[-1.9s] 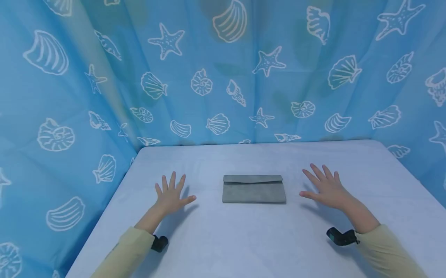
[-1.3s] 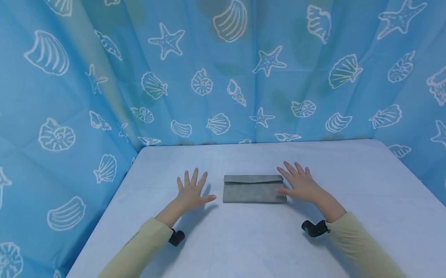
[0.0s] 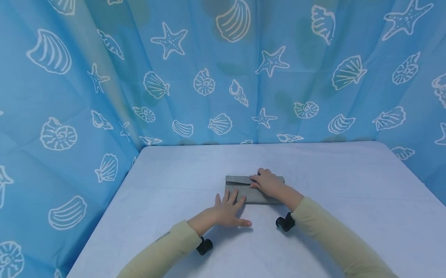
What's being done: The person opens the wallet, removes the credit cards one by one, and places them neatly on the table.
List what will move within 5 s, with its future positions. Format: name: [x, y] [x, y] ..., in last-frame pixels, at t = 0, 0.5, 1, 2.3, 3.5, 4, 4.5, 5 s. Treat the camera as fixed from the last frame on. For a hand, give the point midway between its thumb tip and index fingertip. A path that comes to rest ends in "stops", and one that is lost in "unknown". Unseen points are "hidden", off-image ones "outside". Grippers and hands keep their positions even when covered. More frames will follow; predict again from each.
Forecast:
right hand: [252, 180] [253, 178] [253, 177] [278, 170] stops

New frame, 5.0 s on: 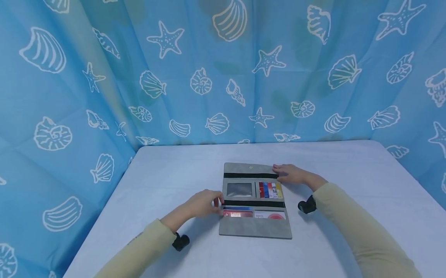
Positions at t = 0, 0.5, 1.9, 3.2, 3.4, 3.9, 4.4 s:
yellow card: [279, 190] [279, 190] [279, 189] [281, 190] [283, 191] [292, 191] [303, 176]
left hand: [227, 206] [233, 183] unknown
right hand: [275, 172] [275, 172] [278, 185] [282, 186] [287, 186] [302, 186] [313, 170]

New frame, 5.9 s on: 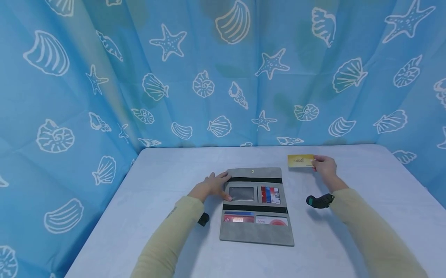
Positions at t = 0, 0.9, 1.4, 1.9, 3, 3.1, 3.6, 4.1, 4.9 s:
right hand: [314, 158] [306, 164] [305, 166] [311, 159] [284, 180] [282, 183] [277, 191] [277, 191] [280, 188]

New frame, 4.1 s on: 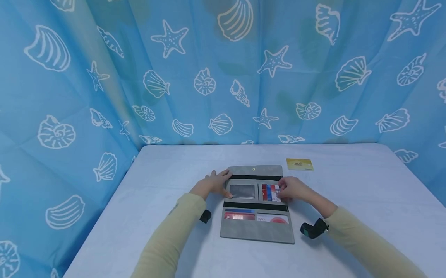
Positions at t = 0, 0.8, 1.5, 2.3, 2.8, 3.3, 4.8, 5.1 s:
white card with purple logo: [277, 192] [280, 192] [291, 192] [312, 181] [321, 168] [325, 162] stops
right hand: [278, 189] [281, 187] [302, 187] [322, 175] [332, 162] [339, 156] [335, 165] unknown

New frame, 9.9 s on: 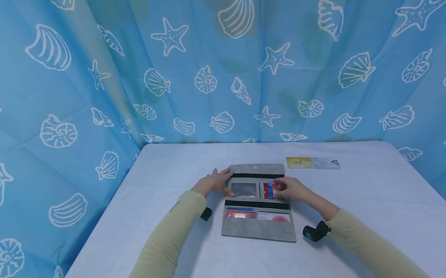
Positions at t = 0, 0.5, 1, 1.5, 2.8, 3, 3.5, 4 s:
white card with red circles: [275, 190] [275, 190] [276, 190] [280, 191] [304, 188] [310, 184] [325, 173] [339, 162]
right hand: [274, 185] [274, 188] [275, 188] [282, 187] [313, 183] [319, 179] [337, 167] [351, 157]

